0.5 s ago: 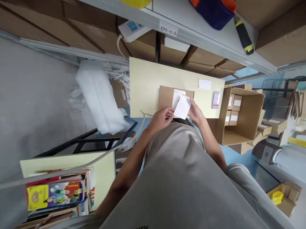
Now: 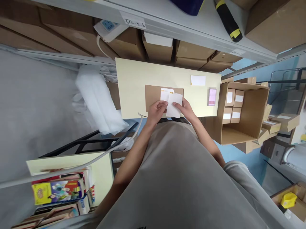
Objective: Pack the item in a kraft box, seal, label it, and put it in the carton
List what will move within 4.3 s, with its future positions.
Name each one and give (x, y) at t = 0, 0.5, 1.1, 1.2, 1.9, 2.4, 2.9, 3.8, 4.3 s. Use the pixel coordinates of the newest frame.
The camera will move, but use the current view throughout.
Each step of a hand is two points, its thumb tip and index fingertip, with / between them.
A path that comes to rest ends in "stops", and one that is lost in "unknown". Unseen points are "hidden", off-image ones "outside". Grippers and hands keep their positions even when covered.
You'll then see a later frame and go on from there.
white adhesive label: (174, 106) (176, 107) (178, 107) (183, 108) (168, 102) stops
left hand: (169, 102)/(167, 104) (172, 106)/(169, 108) (176, 108)/(175, 109) (182, 108)/(181, 110) (162, 99)/(161, 102) (161, 99)/(161, 102) (160, 98)/(161, 101) stops
right hand: (171, 102)/(171, 98) (179, 103)/(181, 102) (182, 104)/(183, 107) (185, 103)/(186, 106) (172, 98)/(174, 102) stops

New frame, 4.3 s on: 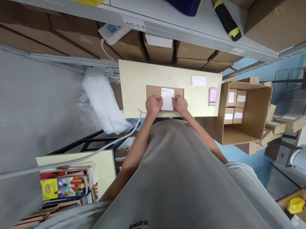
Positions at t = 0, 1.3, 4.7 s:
small kraft box: (165, 99) (165, 99) (184, 105)
white adhesive label: (167, 100) (167, 100) (188, 103)
left hand: (160, 98)/(161, 100) (160, 98)/(160, 99) (170, 99)/(167, 96)
right hand: (172, 98)/(173, 102) (165, 105)/(164, 94) unknown

